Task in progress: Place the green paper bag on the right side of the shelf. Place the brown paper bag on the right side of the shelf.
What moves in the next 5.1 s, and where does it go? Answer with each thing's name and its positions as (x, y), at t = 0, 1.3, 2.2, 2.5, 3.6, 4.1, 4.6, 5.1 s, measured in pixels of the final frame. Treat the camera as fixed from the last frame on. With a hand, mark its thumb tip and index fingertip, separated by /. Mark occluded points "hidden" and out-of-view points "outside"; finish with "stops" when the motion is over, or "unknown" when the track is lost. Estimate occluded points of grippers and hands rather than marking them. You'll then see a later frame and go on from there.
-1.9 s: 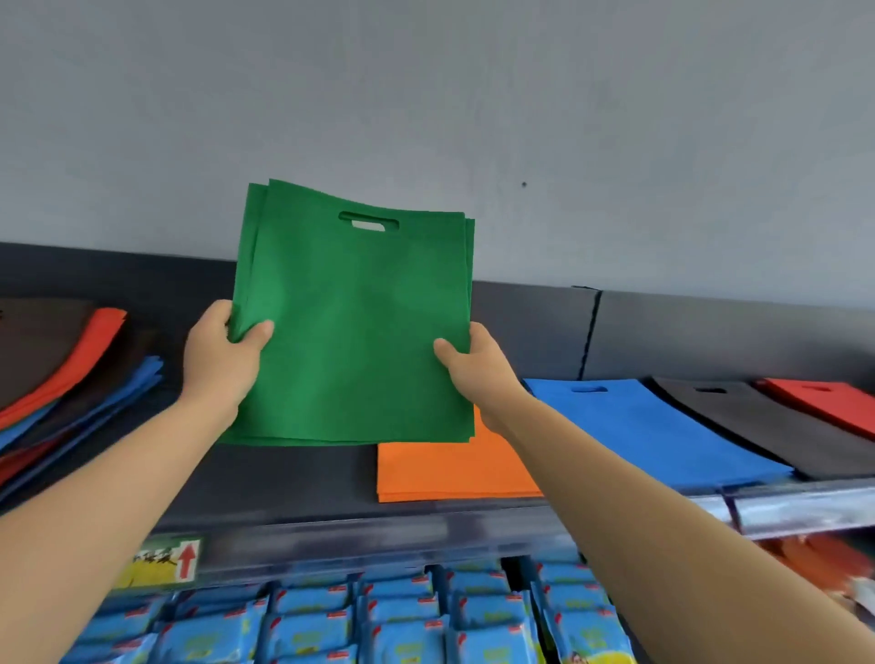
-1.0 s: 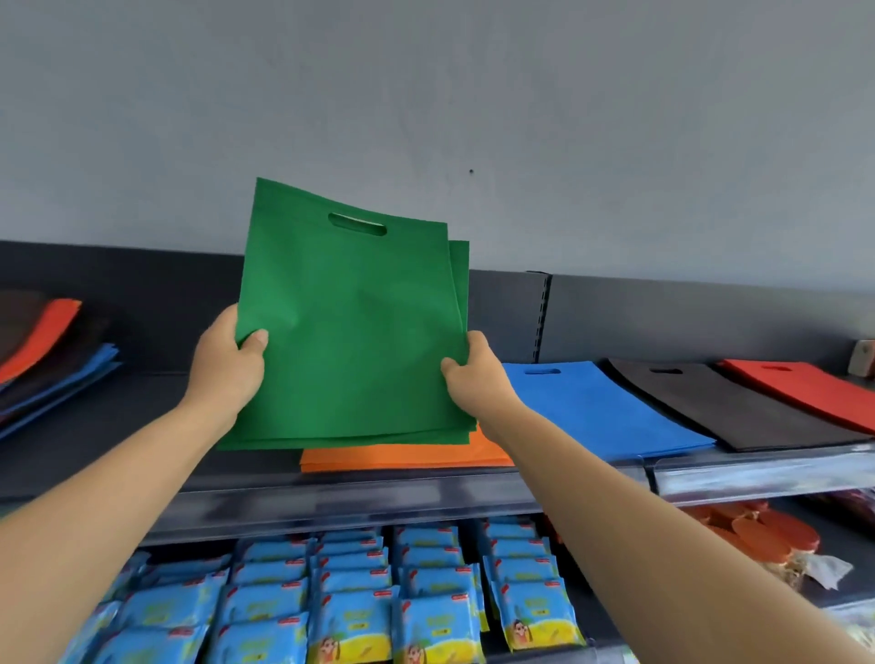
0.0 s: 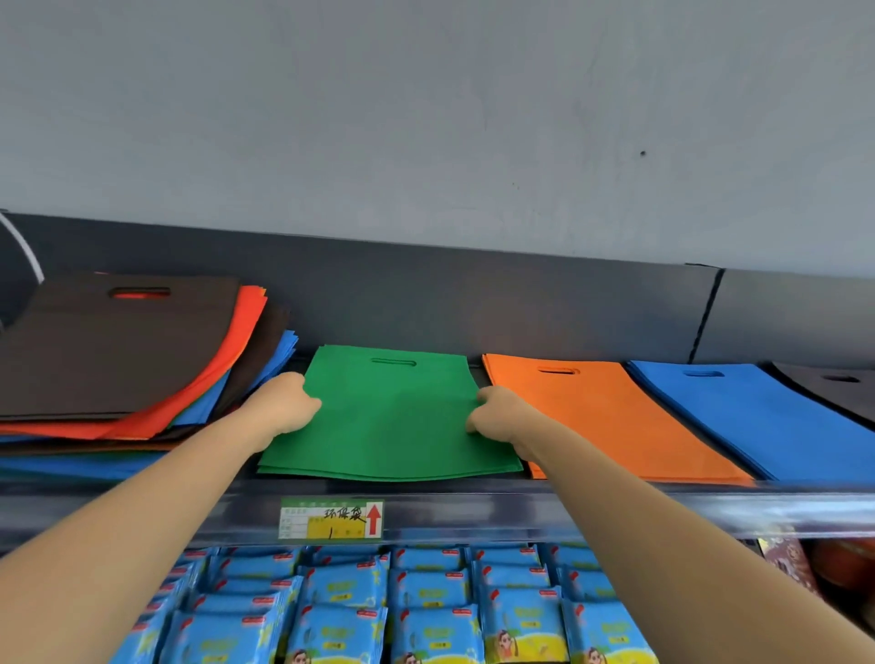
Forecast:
brown bags with cut-out handle: (120, 346) (78, 343) (101, 342) (120, 314) (363, 279) (669, 349) outside outside
left hand: (314, 397)/(300, 384) (38, 427)/(74, 393) (74, 374)/(85, 383) outside/(7, 323) (242, 296)/(249, 274) (554, 357)/(540, 318) (803, 403)/(795, 390) outside/(859, 343)
right hand: (477, 424)/(481, 399) (92, 415)/(109, 400) (198, 373)/(189, 373) (194, 338)/(164, 300) (455, 370)/(465, 366) (805, 453)/(801, 416) outside outside

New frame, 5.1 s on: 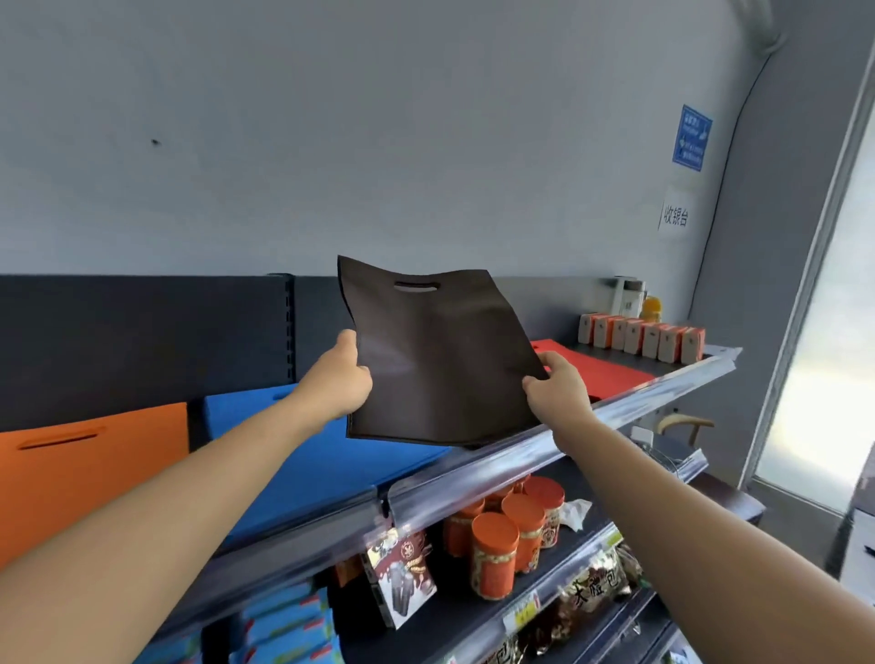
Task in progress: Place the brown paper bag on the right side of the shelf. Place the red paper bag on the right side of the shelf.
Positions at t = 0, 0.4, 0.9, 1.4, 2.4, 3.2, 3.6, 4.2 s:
brown bags with cut-out handle: (437, 359) (482, 363) (495, 385) (503, 388) (496, 393) hidden hidden hidden
left hand: (357, 367)/(355, 341) (417, 370)/(416, 366) (444, 402)/(439, 399) (450, 405)/(440, 414) (124, 540)/(65, 542) unknown
right hand: (530, 380)/(519, 363) (547, 370)/(540, 356) (546, 383)/(540, 373) (551, 388)/(545, 385) (280, 478)/(261, 440) unknown

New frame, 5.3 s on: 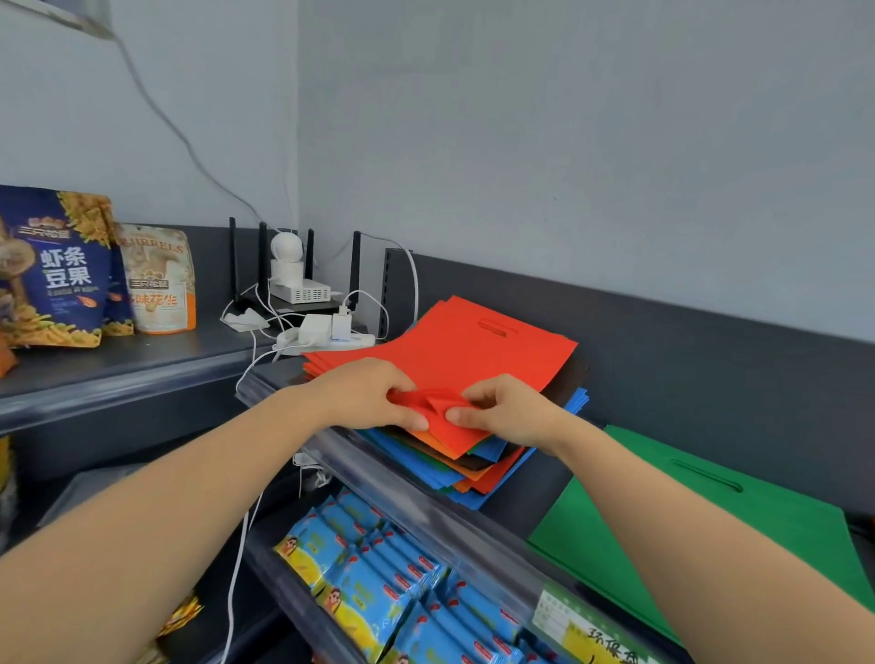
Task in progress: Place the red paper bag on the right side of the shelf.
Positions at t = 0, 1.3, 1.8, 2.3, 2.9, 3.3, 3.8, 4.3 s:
red bags with cut-out handle: (458, 363) (463, 353) (477, 379) (501, 313) (657, 353) outside hidden hidden
left hand: (434, 427)/(408, 419) (421, 364)/(407, 376) (482, 375)/(481, 372) (413, 321)/(419, 317) (548, 327)/(546, 317) (778, 390)/(775, 377) outside unknown
right hand: (444, 413)/(448, 424) (499, 335)/(492, 373) (526, 413)/(518, 398) (572, 371)/(576, 346) (812, 420)/(790, 425) outside unknown

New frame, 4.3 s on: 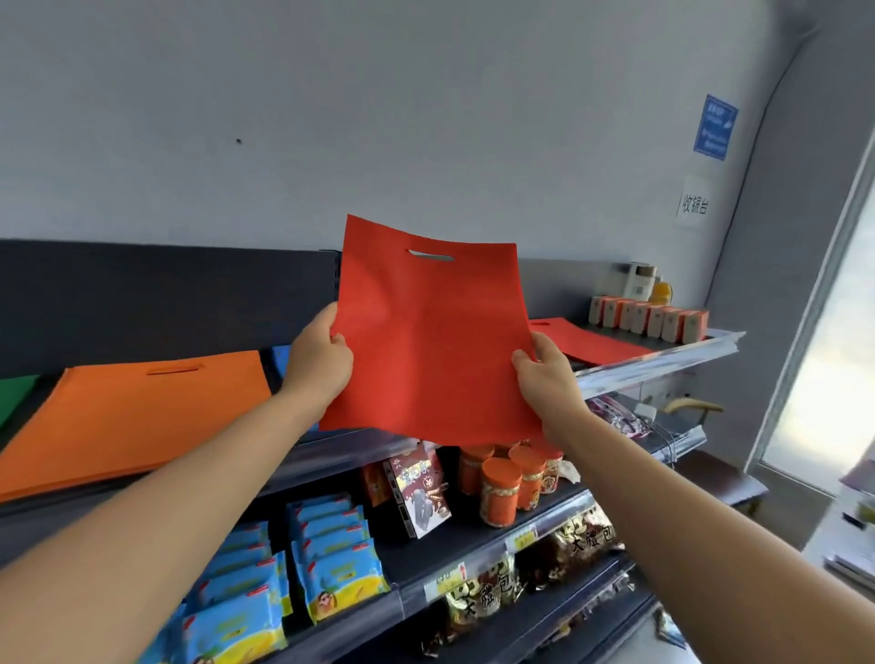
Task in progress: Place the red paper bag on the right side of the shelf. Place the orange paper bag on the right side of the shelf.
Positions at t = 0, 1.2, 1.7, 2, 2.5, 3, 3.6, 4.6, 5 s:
red bags with cut-out handle: (431, 340) (591, 318) (592, 326) (588, 337) (592, 340) (591, 340) (594, 342) (594, 342) hidden
left hand: (331, 332)/(341, 301) (542, 311)/(542, 297) (557, 320)/(556, 318) (555, 336)/(548, 338) (562, 343)/(551, 347) (563, 342)/(554, 349) (549, 333)/(532, 333) (402, 406)/(396, 413) (184, 509)/(125, 517)
right hand: (520, 351)/(506, 333) (639, 322)/(628, 307) (631, 322)/(618, 309) (626, 328)/(613, 321) (625, 335)/(614, 329) (624, 341)/(621, 343) (581, 328)/(573, 315) (436, 383)/(411, 356) (295, 438)/(260, 402)

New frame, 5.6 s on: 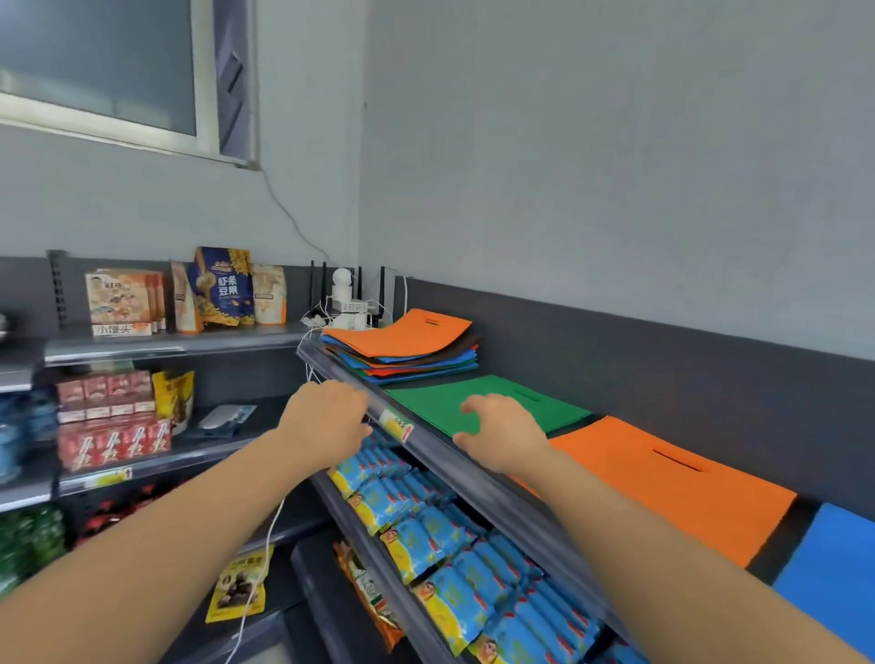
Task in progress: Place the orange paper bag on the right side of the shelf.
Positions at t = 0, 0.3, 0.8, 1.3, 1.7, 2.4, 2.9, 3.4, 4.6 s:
orange bags with cut-out handle: (407, 334) (407, 334) (407, 334) (400, 330) (410, 334) (422, 352) (451, 316) (539, 344) (740, 545)
left hand: (371, 419)/(360, 407) (346, 387)/(337, 380) (320, 354)/(314, 349) (332, 343)/(330, 337) (361, 336)/(361, 328) (382, 335)/(389, 335) (366, 302)/(370, 314) (404, 314)/(410, 313) (541, 435)/(544, 440)
right hand: (455, 432)/(463, 403) (406, 393)/(414, 373) (371, 351)/(377, 342) (373, 345)/(374, 353) (381, 332)/(387, 338) (423, 351)/(423, 346) (427, 314)/(425, 304) (492, 359)/(494, 359) (741, 541)/(722, 540)

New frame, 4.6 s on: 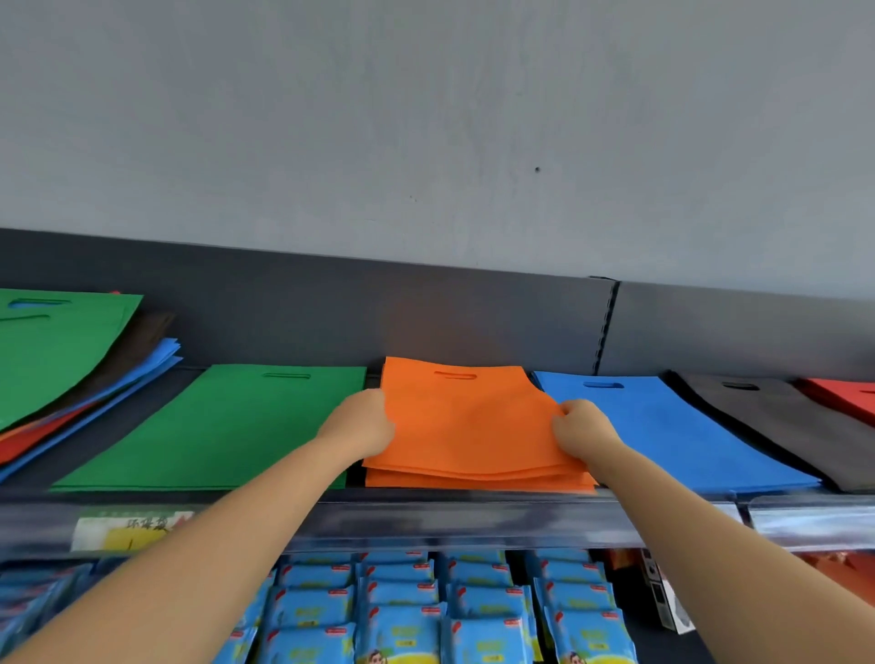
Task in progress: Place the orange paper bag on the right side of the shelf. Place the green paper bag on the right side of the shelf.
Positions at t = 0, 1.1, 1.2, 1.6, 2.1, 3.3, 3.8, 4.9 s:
green bags with cut-out handle: (48, 349) (48, 349) (48, 349) (48, 349) outside outside outside outside
left hand: (383, 418)/(387, 422) (100, 442)/(75, 431) (28, 442)/(0, 437) outside outside outside outside outside
right hand: (569, 425)/(557, 430) (251, 436)/(263, 394) (190, 435)/(202, 391) outside outside outside outside (59, 373)/(70, 351)

